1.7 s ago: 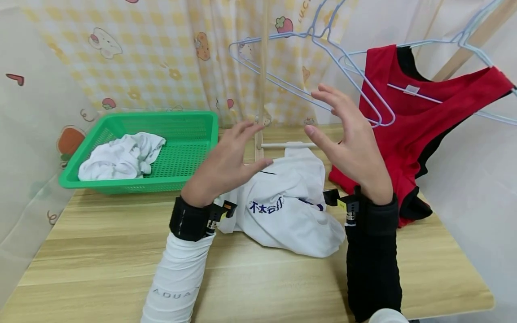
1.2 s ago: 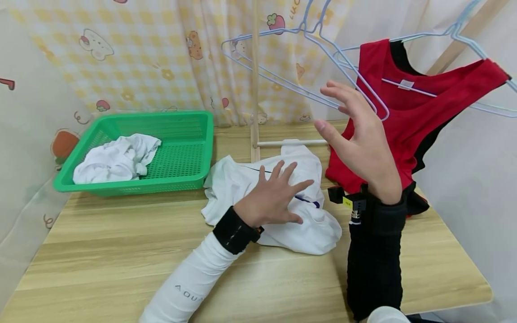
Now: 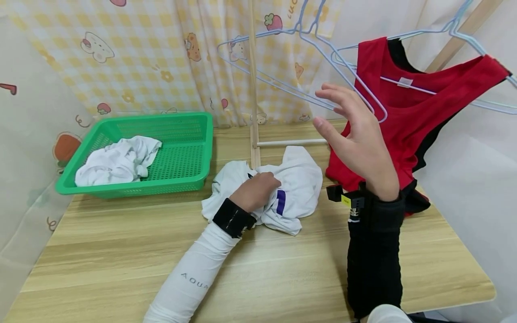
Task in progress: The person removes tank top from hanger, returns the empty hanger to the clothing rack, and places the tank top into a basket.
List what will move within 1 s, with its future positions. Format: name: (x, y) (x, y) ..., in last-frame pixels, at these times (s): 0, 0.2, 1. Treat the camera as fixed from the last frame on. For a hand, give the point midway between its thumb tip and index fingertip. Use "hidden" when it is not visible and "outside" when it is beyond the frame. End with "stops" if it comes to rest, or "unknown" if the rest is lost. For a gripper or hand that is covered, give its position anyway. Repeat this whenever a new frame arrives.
white top with purple print: (276, 194) (275, 191) (229, 119)
left hand: (270, 190) (266, 184) (205, 102)
right hand: (315, 106) (318, 104) (332, 99)

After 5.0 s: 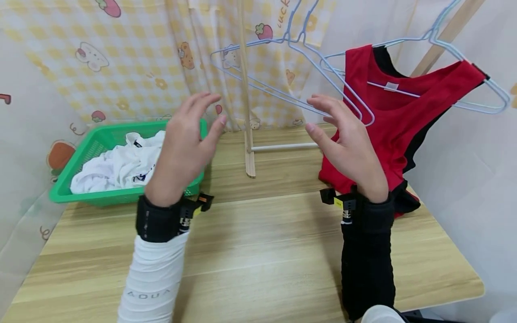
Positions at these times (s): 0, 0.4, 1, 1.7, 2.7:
red tank top: (388, 126) (388, 126) (388, 126) (388, 126) (375, 132)

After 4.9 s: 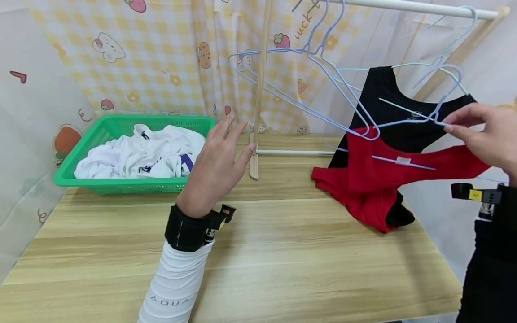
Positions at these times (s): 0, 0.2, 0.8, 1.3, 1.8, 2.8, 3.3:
red tank top: (376, 181) (373, 186) (357, 182) (319, 186) (286, 186) (288, 182) (292, 172)
blue wire hanger: (427, 142) (417, 154) (367, 145) (339, 137) (299, 140) (313, 144) (331, 116)
right hand: (451, 121) (439, 136) (387, 132) (352, 113) (302, 123) (323, 123) (366, 113)

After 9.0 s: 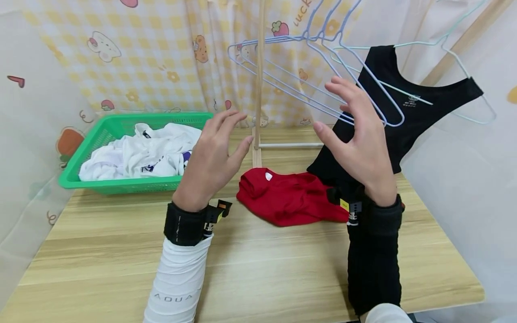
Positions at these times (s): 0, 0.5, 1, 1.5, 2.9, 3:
red tank top: (289, 197) (289, 197) (289, 197) (303, 197) (341, 176) (335, 169)
left hand: (247, 126) (284, 147) (313, 194) (309, 203) (328, 150) (325, 139)
right hand: (321, 102) (348, 101) (352, 103) (353, 102) (381, 99) (383, 99)

